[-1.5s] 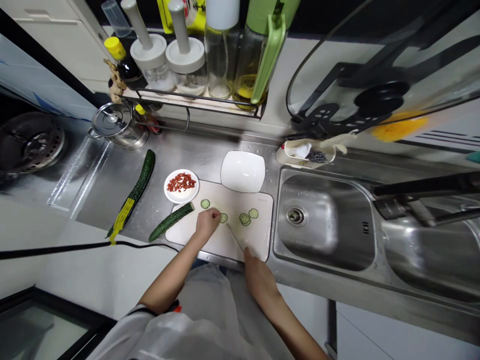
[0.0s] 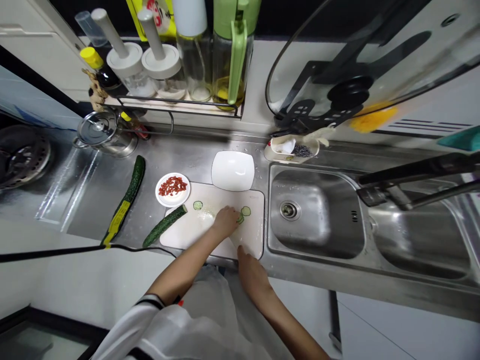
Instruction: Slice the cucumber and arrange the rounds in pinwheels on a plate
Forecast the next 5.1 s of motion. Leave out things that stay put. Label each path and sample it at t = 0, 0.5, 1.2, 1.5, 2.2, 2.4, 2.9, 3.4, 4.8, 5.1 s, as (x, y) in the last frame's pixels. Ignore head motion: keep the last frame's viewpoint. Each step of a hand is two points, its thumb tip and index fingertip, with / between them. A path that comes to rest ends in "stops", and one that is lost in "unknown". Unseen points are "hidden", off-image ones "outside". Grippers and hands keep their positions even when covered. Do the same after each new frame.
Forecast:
kitchen knife with black handle: (235, 240) (236, 240) (233, 238) (233, 239) (230, 233) (229, 232) (229, 231) (232, 238) (237, 242) (237, 242)
cucumber slice: (239, 216) (240, 216) (225, 211) (224, 211) (217, 215) (217, 215) (217, 216) (215, 213) (198, 205) (198, 205)
left hand: (236, 222)/(238, 221) (239, 222)/(238, 225) (221, 211)/(221, 210) (219, 211)/(221, 209) (211, 215)/(214, 213) (211, 215)/(214, 213) (211, 215)/(213, 213) (210, 214)/(212, 212) (238, 225)/(240, 223) (239, 224)/(239, 224)
right hand: (248, 259)/(241, 250) (248, 259)/(241, 248) (249, 257)/(242, 250) (252, 259)/(242, 251) (243, 248)/(236, 236) (243, 248)/(236, 236) (240, 245)/(235, 236) (250, 256)/(242, 247) (249, 261)/(242, 254) (250, 261)/(242, 253)

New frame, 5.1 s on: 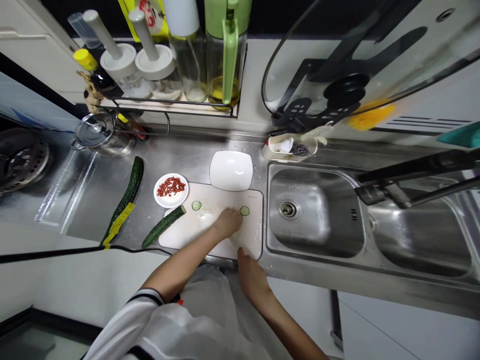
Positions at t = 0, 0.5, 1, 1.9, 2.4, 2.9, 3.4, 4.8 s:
kitchen knife with black handle: (235, 242) (236, 241) (231, 239) (227, 232) (228, 234) (231, 238) stops
cucumber slice: hidden (234, 212) (215, 216) (215, 216) (215, 216) (201, 206) hidden (197, 205)
left hand: (237, 224)/(238, 224) (231, 212)/(235, 213) (209, 214)/(213, 214) (209, 214)/(214, 216) (209, 214)/(213, 215) (199, 207)/(201, 207) (204, 206)/(206, 204) (246, 217)/(247, 216)
right hand: (248, 261)/(241, 253) (248, 260)/(241, 254) (248, 258)/(239, 249) (241, 248)/(234, 240) (243, 251)/(236, 243) (250, 259)/(241, 252) (248, 257)/(241, 252) (246, 255)/(239, 249)

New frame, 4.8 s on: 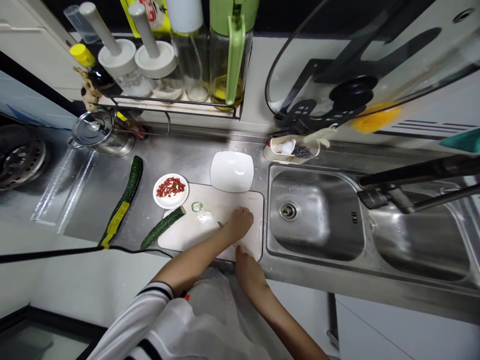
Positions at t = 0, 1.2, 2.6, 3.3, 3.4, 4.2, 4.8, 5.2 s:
kitchen knife with black handle: (233, 243) (224, 240) (210, 238) (218, 245) (218, 245) (252, 226) (254, 217) (254, 213)
cucumber slice: hidden (214, 217) (214, 216) (203, 209) (198, 206) stops
left hand: (246, 219)/(247, 218) (210, 218)/(213, 216) (208, 216)/(211, 214) (201, 211)/(201, 210) (195, 209)/(196, 207) (205, 228)/(208, 226) (205, 228)/(209, 224) (208, 221)/(208, 214)
right hand: (246, 258)/(238, 252) (251, 262)/(241, 257) (240, 246)/(235, 239) (249, 259)/(242, 252) (249, 259)/(242, 253) (255, 243)/(258, 227) (254, 236)/(257, 222) (253, 231)/(257, 220)

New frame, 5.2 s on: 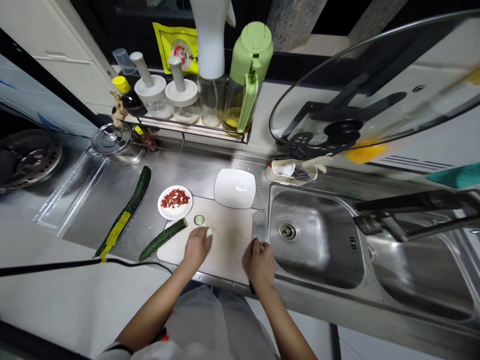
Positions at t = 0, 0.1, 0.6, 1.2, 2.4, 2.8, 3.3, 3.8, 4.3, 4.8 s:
white square plate: (235, 188) (235, 188) (236, 188) (228, 215) (224, 234) stops
cucumber slice: (199, 220) (199, 220) (199, 220) (199, 220) (199, 219) (199, 219) (199, 219) (220, 240) (221, 242) (224, 234)
left hand: (209, 235)/(209, 228) (214, 219)/(209, 212) (220, 199)/(216, 197) (209, 229)/(206, 230) (195, 224)/(197, 217) (196, 222)/(198, 219) (197, 225)/(200, 222) (219, 239)/(220, 236) (222, 233)/(219, 244) (224, 232)/(221, 234)
right hand: (253, 249)/(257, 237) (255, 235)/(260, 224) (253, 201)/(251, 199) (243, 233)/(251, 222) (237, 252)/(249, 241) (237, 252)/(249, 241) (238, 250)/(248, 237) (226, 239)/(224, 239) (225, 244)/(222, 244) (229, 239)/(226, 240)

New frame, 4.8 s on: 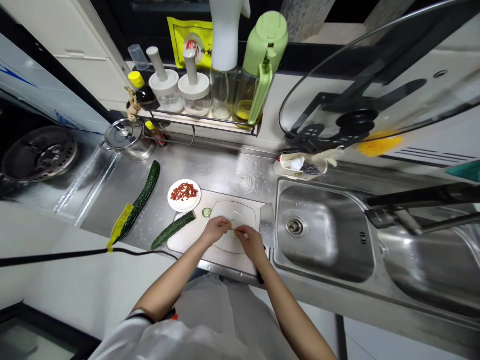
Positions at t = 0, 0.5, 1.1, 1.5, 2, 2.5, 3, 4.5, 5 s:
cucumber slice: (206, 212) (206, 212) (206, 212) (206, 212) (206, 212) (206, 212) (207, 212) (218, 221) (230, 227)
cucumber slice: (233, 226) (235, 214) (235, 209) stops
left hand: (233, 224)/(230, 226) (232, 209)/(232, 208) (232, 208)/(232, 203) (233, 208)/(233, 205) (233, 207)/(233, 205) (231, 208)/(232, 204) (205, 215)/(204, 209) (215, 220)/(217, 218) (227, 219)/(225, 229)
right hand: (238, 231)/(235, 232) (239, 215)/(239, 215) (239, 214)/(237, 215) (239, 219)/(235, 213) (238, 221)/(234, 212) (238, 221)/(235, 212) (240, 224)/(236, 214) (234, 224)/(231, 218) (236, 225)/(233, 227)

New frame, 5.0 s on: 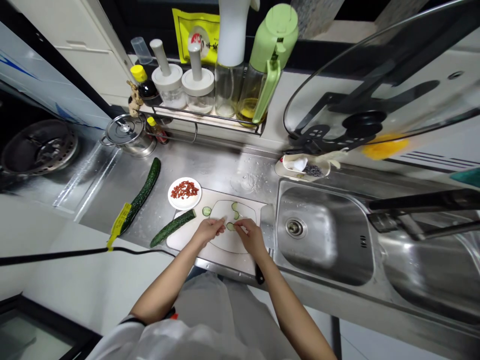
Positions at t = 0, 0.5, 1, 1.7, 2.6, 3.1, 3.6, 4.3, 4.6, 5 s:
cucumber slice: (230, 226) (230, 230) (234, 226) (235, 214) stops
left hand: (227, 218)/(225, 228) (234, 223)/(230, 228) (236, 222)/(231, 226) (231, 215)/(230, 213) (231, 212)/(231, 208) (231, 213)/(231, 208) (231, 213)/(231, 208) (231, 214)/(234, 213) (221, 212)/(224, 209) (204, 214)/(204, 209)
right hand: (236, 225)/(234, 226) (235, 231)/(233, 231) (236, 227)/(236, 231) (240, 213)/(240, 218) (241, 208)/(241, 211) (241, 209)/(241, 212) (239, 210)/(241, 211) (243, 217)/(239, 215) (245, 221)/(240, 218) (242, 231)/(239, 227)

